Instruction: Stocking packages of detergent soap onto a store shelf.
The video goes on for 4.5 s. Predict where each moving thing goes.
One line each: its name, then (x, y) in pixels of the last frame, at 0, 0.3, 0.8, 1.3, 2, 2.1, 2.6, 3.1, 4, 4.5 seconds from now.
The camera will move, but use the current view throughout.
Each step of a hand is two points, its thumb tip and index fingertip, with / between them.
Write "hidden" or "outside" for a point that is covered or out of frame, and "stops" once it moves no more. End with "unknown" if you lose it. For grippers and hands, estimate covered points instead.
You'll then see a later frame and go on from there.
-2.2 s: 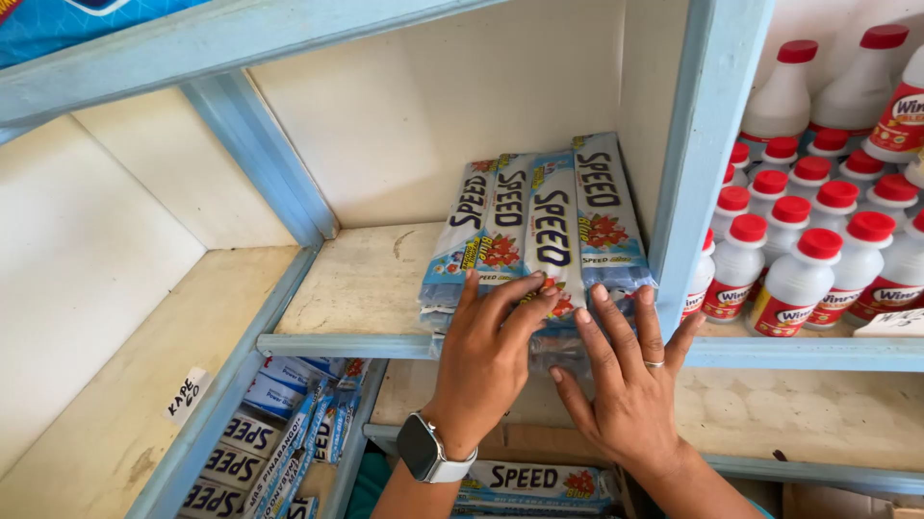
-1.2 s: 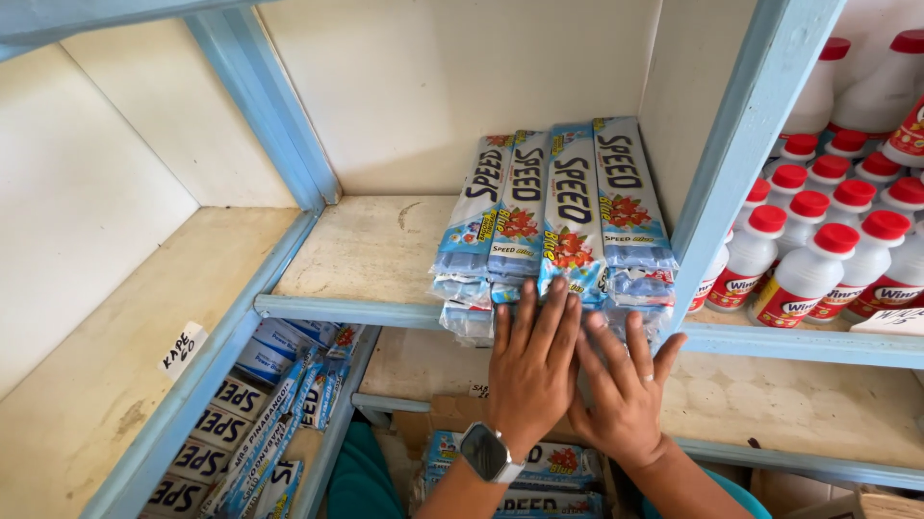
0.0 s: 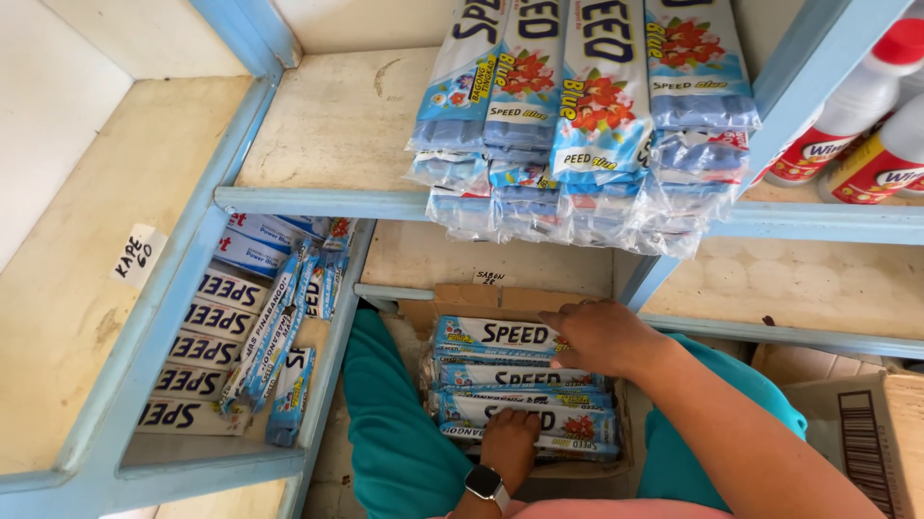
blue and white Speed detergent bar pack: (525, 424) (525, 416) (453, 391) (447, 333) (506, 151) (515, 124) (525, 31) (525, 20) (525, 0) (530, 31)
left hand: (529, 447)/(532, 427) (516, 432)/(520, 414) (451, 396)/(436, 380) (498, 469)/(502, 464) (483, 296)/(486, 285) (499, 268)/(501, 256) (499, 145)/(508, 134) (505, 180)/(516, 123) (589, 186)/(537, 104) (557, 320)/(554, 287)
right hand: (556, 367)/(542, 317) (555, 351)/(536, 310) (489, 416)/(460, 380) (483, 355)/(450, 317) (590, 206)/(545, 173) (611, 217)/(579, 188) (664, 228)/(655, 217) (667, 231)/(663, 217) (583, 219)/(609, 161) (559, 298)/(554, 289)

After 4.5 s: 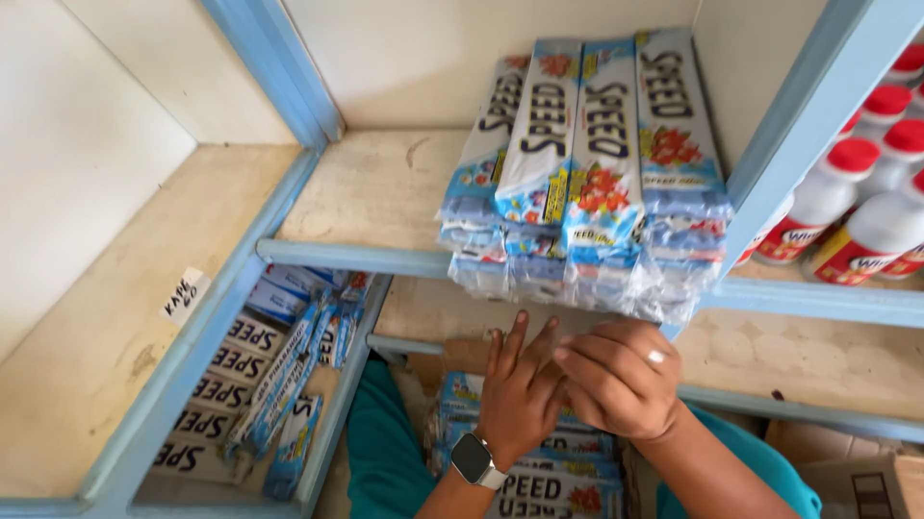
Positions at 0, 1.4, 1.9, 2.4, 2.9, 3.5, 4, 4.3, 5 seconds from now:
blue and white Speed detergent bar pack: hidden (531, 457) (479, 426) (476, 405) (459, 416) (430, 306) (481, 156) (480, 128) (481, 129)
left hand: (566, 382)/(564, 350) (529, 477)/(520, 461) (482, 432)/(478, 418) (490, 468)/(498, 477) (486, 501)/(477, 494) (410, 451)/(360, 414) (443, 211)/(443, 195) (451, 169)/(454, 162) (453, 121)/(482, 113)
right hand: (567, 358)/(563, 349) (542, 402)/(528, 371) (492, 425)/(493, 407) (489, 408)/(496, 392) (474, 423)/(480, 405) (442, 349)/(428, 312) (516, 314)/(506, 279) (528, 333)/(516, 319) (603, 320)/(600, 311)

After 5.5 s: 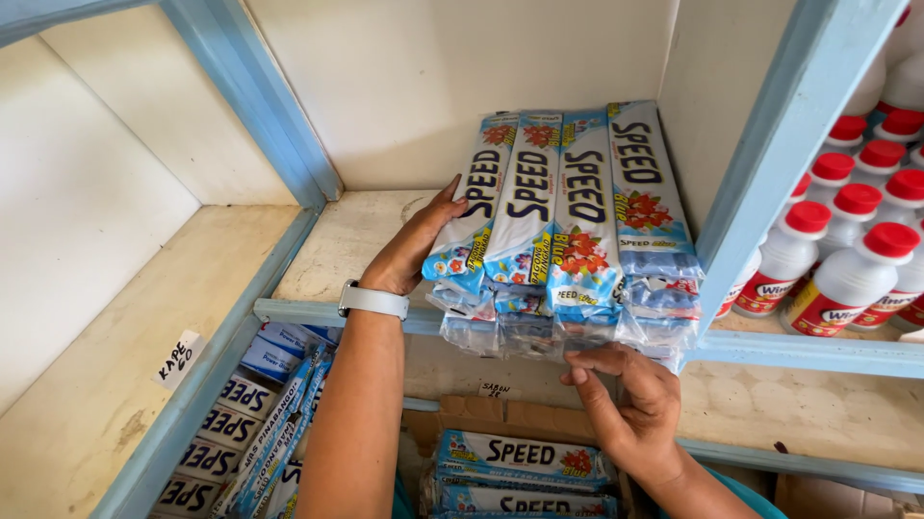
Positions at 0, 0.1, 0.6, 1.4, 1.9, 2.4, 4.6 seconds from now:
blue and white Speed detergent bar pack: hidden hidden hidden hidden outside outside (595, 376)
left hand: (464, 200)/(468, 175) (467, 199)/(470, 175) (473, 198)/(487, 176) (416, 330)/(456, 299) (496, 479)/(504, 471) outside outside/(571, 517)
right hand: (580, 368)/(577, 360) (579, 366)/(575, 358) (575, 363)/(572, 351) (509, 466)/(495, 427) (547, 473)/(530, 418) (550, 484)/(531, 427) (685, 374)/(558, 336)

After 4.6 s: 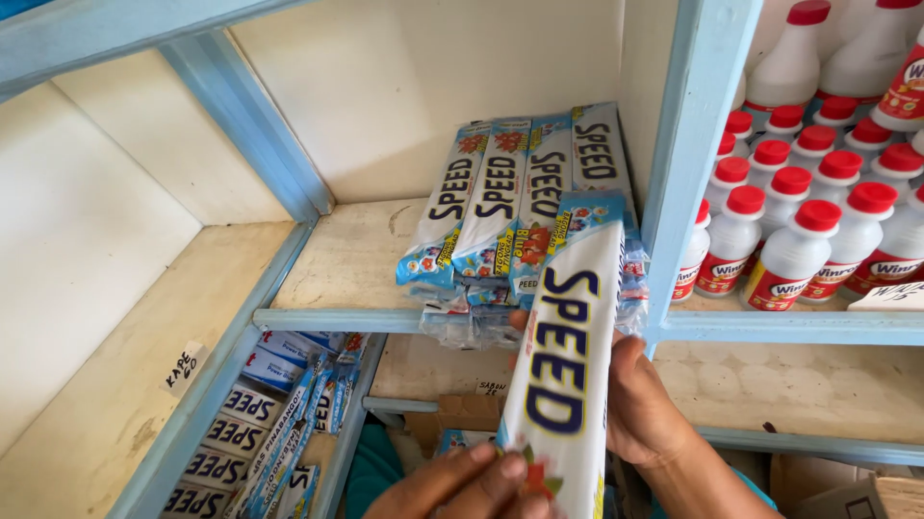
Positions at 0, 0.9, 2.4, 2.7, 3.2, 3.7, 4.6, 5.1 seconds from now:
blue and white Speed detergent bar pack: (563, 353) (605, 168) (592, 172) stops
blue and white Speed detergent bar pack: hidden hidden outside (536, 518) (534, 503) (547, 483) (500, 423) (504, 424)
left hand: (523, 497)/(530, 477) (588, 260)/(609, 233) (534, 503)/(529, 489) (537, 514)/(533, 498) (526, 506)/(520, 506) (516, 509)/(499, 504) outside/(471, 504) unknown
right hand: (638, 343)/(529, 318) (649, 330)/(588, 316) (532, 473)/(519, 415) (535, 471)/(519, 414) (532, 470)/(517, 412) (534, 407)/(518, 393) (496, 411)/(469, 383) (503, 411)/(472, 389)

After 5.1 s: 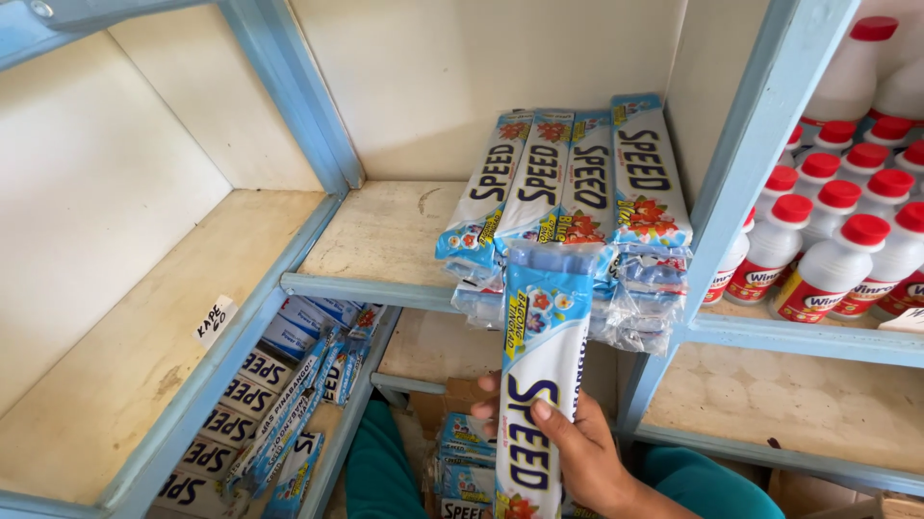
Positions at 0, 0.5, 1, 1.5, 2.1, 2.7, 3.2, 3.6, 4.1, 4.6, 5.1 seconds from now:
blue and white Speed detergent bar pack: (537, 411) (515, 353) (553, 236) (558, 234) (577, 151) (609, 161) (604, 156) (603, 161) (592, 168) (576, 215) (576, 215)
right hand: (536, 398)/(502, 374) (541, 408)/(511, 374) (560, 369)/(550, 338) (589, 351)/(566, 321) (643, 327)/(639, 313) (636, 335)/(629, 322) (628, 333)/(622, 322) (616, 329)/(620, 325) (602, 348)/(603, 343) (528, 477)/(506, 424) (535, 473)/(512, 423)

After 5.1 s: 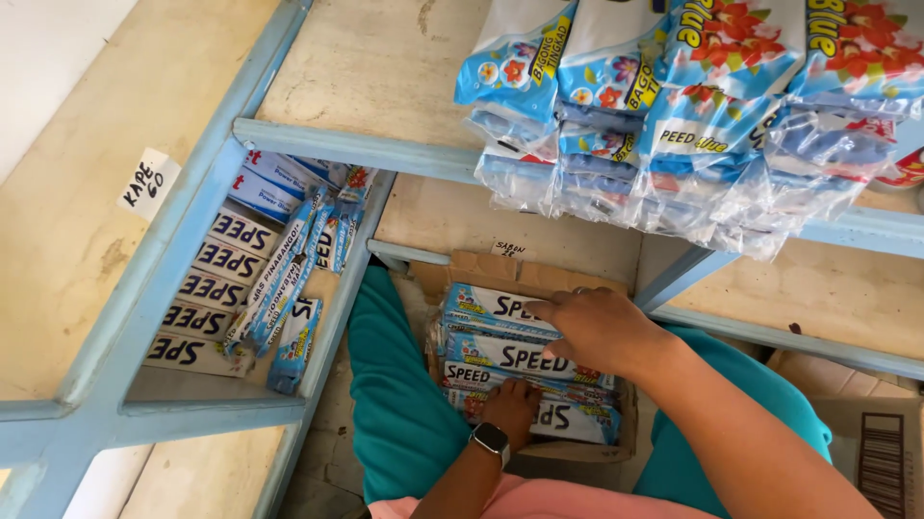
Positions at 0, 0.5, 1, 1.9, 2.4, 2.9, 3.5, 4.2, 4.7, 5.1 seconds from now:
blue and white Speed detergent bar pack: (520, 383) (513, 345) (498, 330) (492, 237) (463, 204) (510, 138) outside outside outside outside
left hand: (527, 415)/(535, 393) (514, 380)/(490, 344) (519, 365)/(477, 329) (438, 409)/(409, 374) unknown
right hand: (548, 357)/(523, 305) (556, 311)/(535, 282) (511, 312)/(500, 260) (602, 114)/(567, 125) (606, 52)/(555, 71) (639, 56)/(582, 60) (637, 195)/(592, 186) (521, 338)/(515, 320) (547, 368)/(534, 327) (566, 339)/(548, 286)

